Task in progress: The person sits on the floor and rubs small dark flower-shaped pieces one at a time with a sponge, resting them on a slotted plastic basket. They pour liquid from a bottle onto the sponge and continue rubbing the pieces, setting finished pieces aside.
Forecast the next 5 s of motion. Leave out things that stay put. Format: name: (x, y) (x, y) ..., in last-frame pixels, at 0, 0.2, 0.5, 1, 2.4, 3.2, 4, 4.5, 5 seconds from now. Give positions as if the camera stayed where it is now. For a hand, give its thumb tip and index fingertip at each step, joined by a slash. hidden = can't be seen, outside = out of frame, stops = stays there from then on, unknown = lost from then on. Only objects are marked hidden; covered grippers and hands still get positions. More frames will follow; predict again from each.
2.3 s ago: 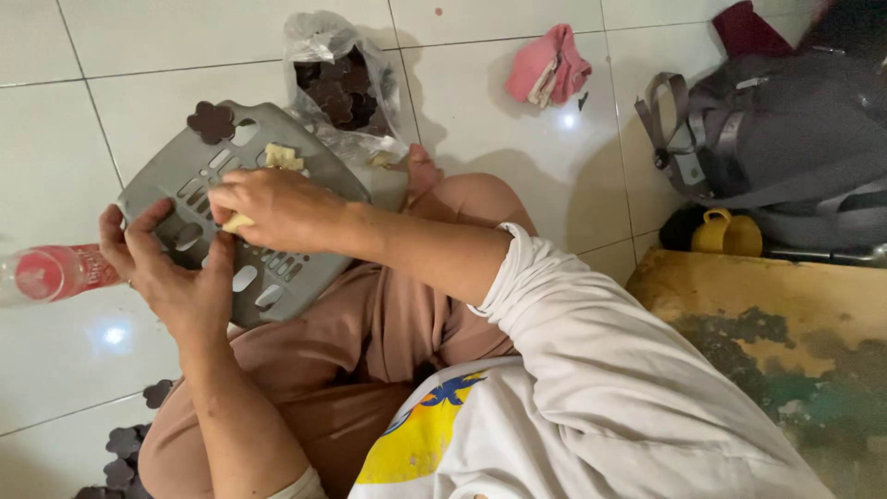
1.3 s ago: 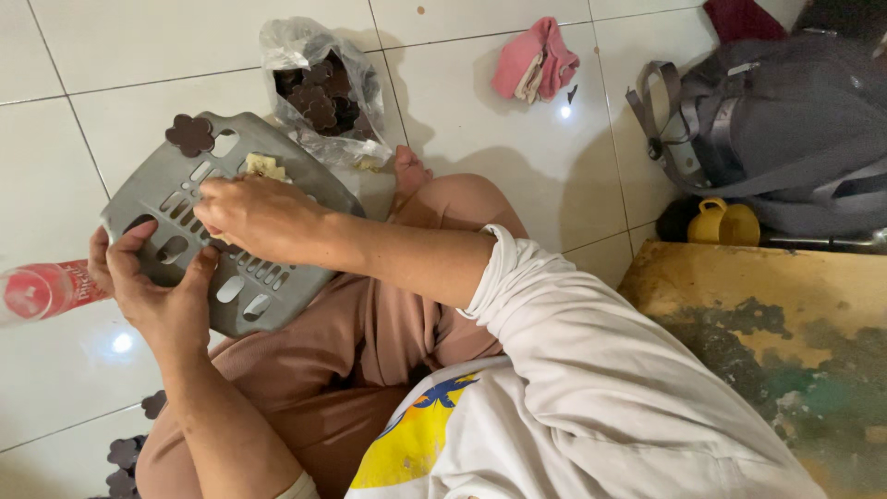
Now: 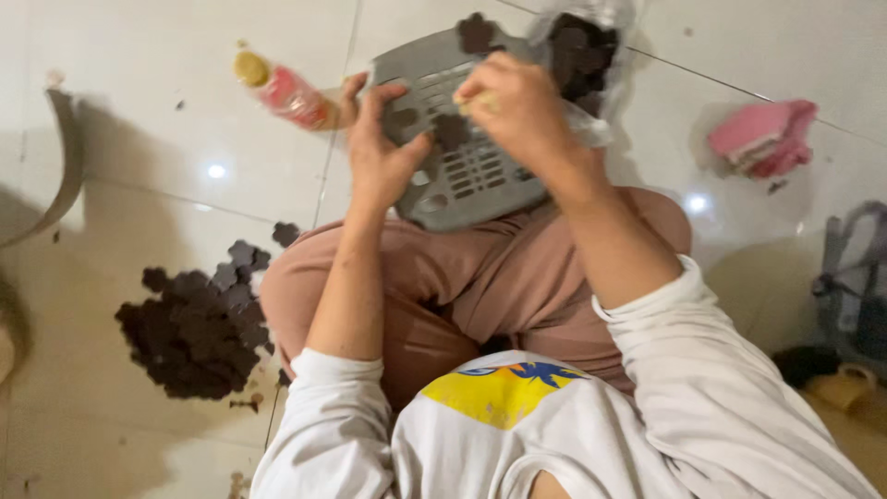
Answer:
yellow sponge: (478, 103) (462, 130) (475, 118) (433, 139) hidden hidden (453, 129) hidden hidden
dark flower-shaped piece: (450, 132) (454, 147) (462, 141) hidden (428, 145) hidden (428, 147) (434, 142) (437, 142)
left hand: (423, 138)/(399, 93) (438, 143)/(408, 96) (444, 143)/(414, 97) (421, 144)/(399, 100) (414, 146)/(390, 107) stops
right hand: (470, 99)/(465, 95) (465, 127)/(457, 121) (470, 123)/(465, 117) (427, 126)/(426, 124) (455, 124)/(448, 123) (447, 152)/(444, 152) (460, 130)/(457, 125) (459, 120)/(454, 118) (464, 123)/(461, 120)

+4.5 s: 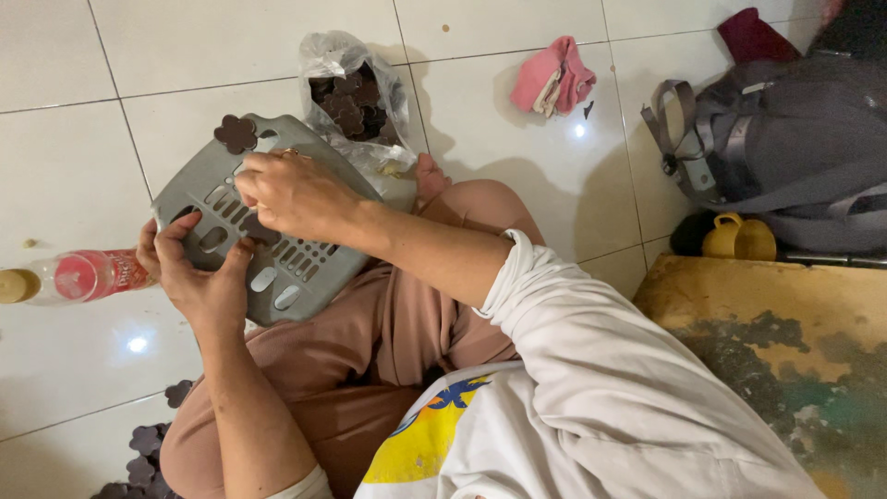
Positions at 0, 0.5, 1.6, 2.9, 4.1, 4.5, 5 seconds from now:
yellow sponge: hidden hidden hidden (277, 198) (297, 186) (271, 183) (281, 177)
dark flower-shaped piece: (259, 230) (261, 228) (254, 228) (254, 224) (280, 211) stops
left hand: (243, 244)/(196, 225) (245, 242)/(199, 226) (265, 250)/(246, 248) (232, 228)/(226, 228) (276, 222)/(219, 193) stops
right hand: (262, 203)/(256, 204) (269, 203)/(264, 202) (273, 202)/(268, 199) (270, 201)/(266, 192) (292, 191)/(282, 185) (272, 189)/(260, 186) (275, 179)/(268, 176)

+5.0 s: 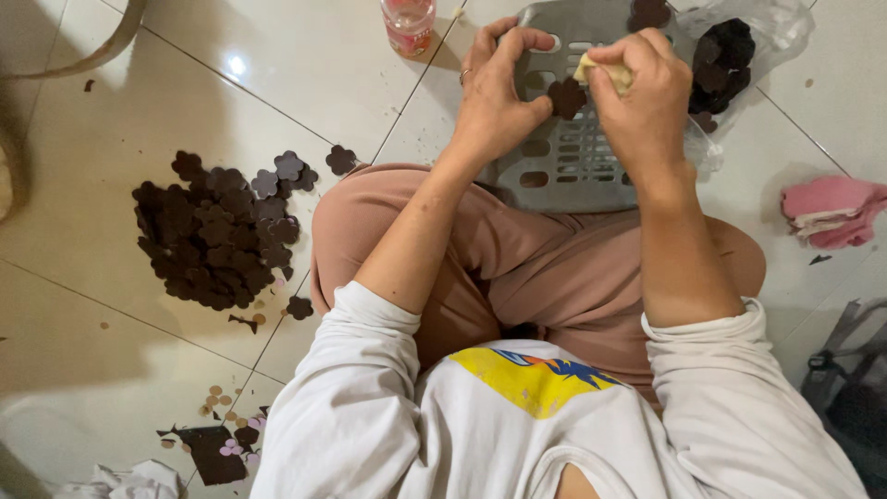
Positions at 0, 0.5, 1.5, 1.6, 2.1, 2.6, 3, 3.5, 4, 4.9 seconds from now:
yellow sponge: (604, 72) (618, 107) (645, 74) (643, 74) (610, 86) (591, 116) (615, 112) (591, 113) (592, 107) (620, 83)
left hand: (544, 101)/(545, 38) (546, 99)/(545, 36) (555, 109)/(559, 82) (560, 104)/(548, 90) (554, 85)/(520, 18) (553, 87)/(522, 25) (553, 89)/(523, 26) (554, 89)/(524, 28) (556, 89)/(525, 31) (569, 116)/(565, 77)
right hand: (597, 69)/(597, 61) (608, 112)/(609, 100) (632, 76)/(648, 51) (629, 73)/(646, 53) (597, 94)/(610, 71) (591, 118)/(579, 111) (609, 119)/(604, 103) (586, 116)/(585, 106) (587, 116)/(589, 100) (618, 100)/(619, 76)

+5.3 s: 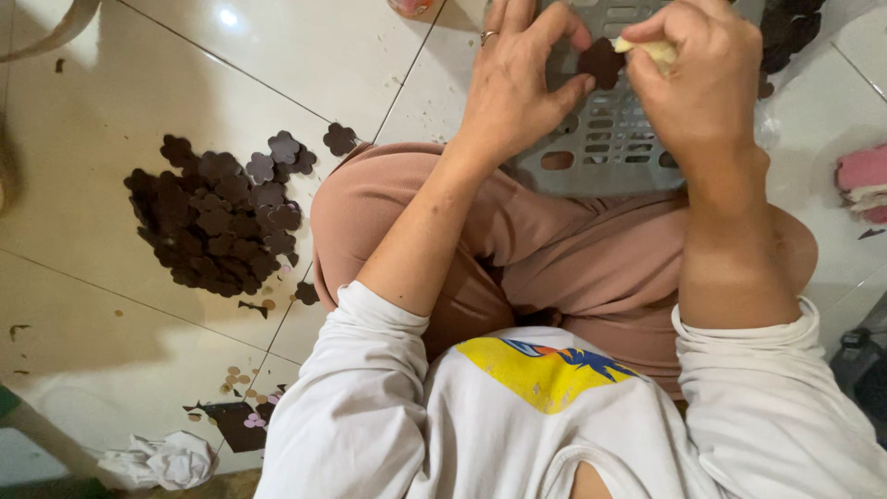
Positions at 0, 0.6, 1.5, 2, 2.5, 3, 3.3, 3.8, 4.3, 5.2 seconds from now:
yellow sponge: (647, 51) (634, 50) (594, 49) (626, 19) (611, 51) (612, 56) outside outside outside (660, 22)
dark flower-shaped piece: (600, 64) (597, 65) (554, 76) (569, 75) (589, 81) (591, 82) (583, 63) (542, 68) (230, 175) hidden
dark flower-shaped piece: hidden hidden outside outside outside outside outside outside outside (610, 48)
left hand: (587, 82)/(575, 41) (580, 82)/(571, 43) (537, 89)/(551, 30) (544, 82)/(534, 65) (567, 87)/(544, 72) (574, 86)/(555, 62) (574, 93)/(605, 35) (563, 72)/(556, 54) (249, 160)/(227, 152) (579, 42)/outside
right hand: (652, 56)/(639, 41) (634, 55)/(632, 43) (588, 33)/(599, 30) (627, 6)/outside (596, 54)/(602, 41) (602, 57)/(607, 45) outside outside outside (652, 10)/outside

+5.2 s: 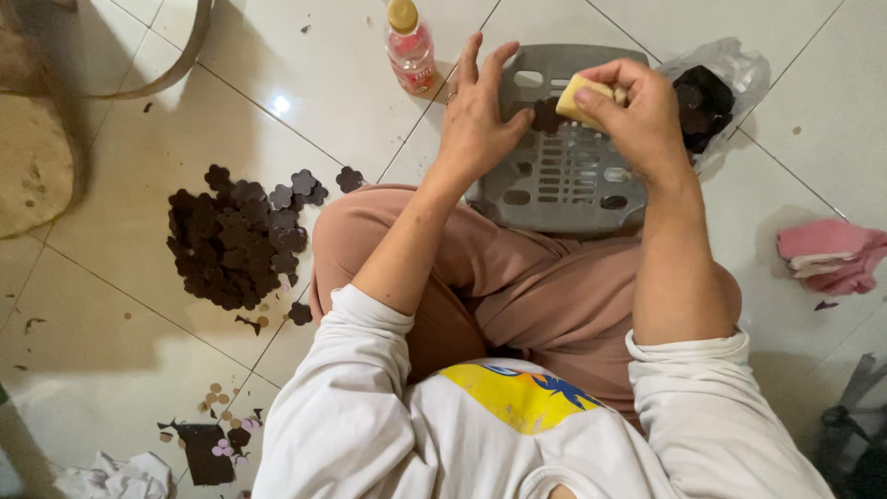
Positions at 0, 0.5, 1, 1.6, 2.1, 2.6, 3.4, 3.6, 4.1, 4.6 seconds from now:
yellow sponge: (588, 101) (560, 96) (561, 105) (577, 94) (575, 87) (601, 89) (641, 102) (642, 97) (634, 89) (583, 112)
dark flower-shaped piece: (547, 115) (547, 119) (548, 121) (555, 117) (555, 118) (557, 111) (565, 118) (563, 116) (572, 111) (557, 129)
left hand: (531, 114)/(514, 35) (544, 121)/(527, 38) (542, 120)/(526, 40) (542, 123)/(525, 40) (542, 125)/(524, 40) (542, 121)/(530, 46) (545, 122)/(569, 101) (549, 133)/(562, 107) (569, 113)/(556, 111) (546, 123)/(548, 59)
right hand: (580, 92)/(581, 80) (558, 95)/(559, 91) (553, 102)/(555, 98) (573, 96)/(573, 89) (567, 86)/(567, 78) (592, 79)/(600, 70) (632, 97)/(639, 85) (639, 93)/(648, 72) (626, 89)/(641, 71) (574, 117)/(583, 101)

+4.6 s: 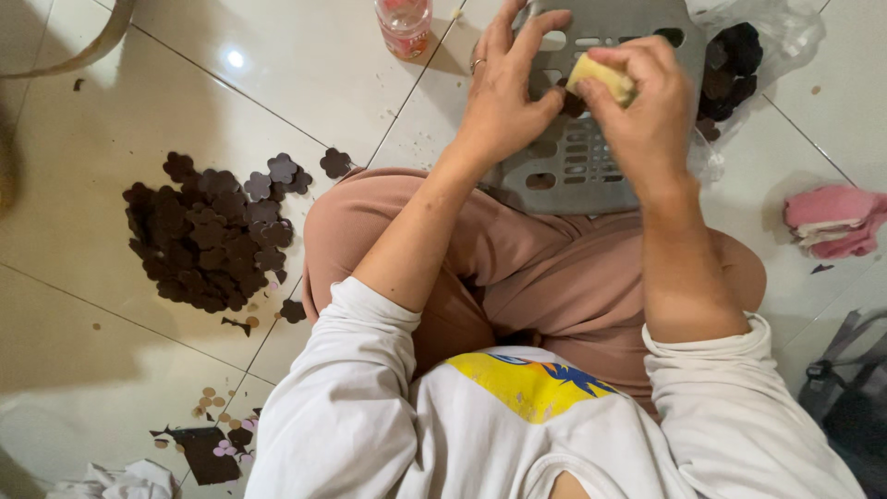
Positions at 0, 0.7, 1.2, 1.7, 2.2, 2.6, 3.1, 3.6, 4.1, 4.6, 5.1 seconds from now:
yellow sponge: (600, 79) (603, 109) (593, 98) (655, 102) (624, 99) (611, 81) (608, 89) (590, 105) (580, 82) (578, 62) (627, 62)
left hand: (556, 91)/(562, 16) (554, 97)/(566, 28) (555, 97)/(569, 33) (556, 85)/(565, 45) (602, 93)/(597, 77) (587, 88)/(581, 53) (588, 102)/(593, 66) (580, 112)/(576, 97) (564, 85)/(562, 73) (551, 59)/(552, 44) (564, 92)/(615, 57)
right hand: (590, 84)/(600, 65) (595, 113)/(594, 105) (583, 100)/(587, 86) (639, 91)/(645, 75) (612, 85)/(622, 67) (609, 95)/(610, 61) (604, 109)/(609, 64) (595, 106)/(600, 84) (587, 86)/(593, 72) (575, 87)/(583, 57) (612, 75)/(627, 47)

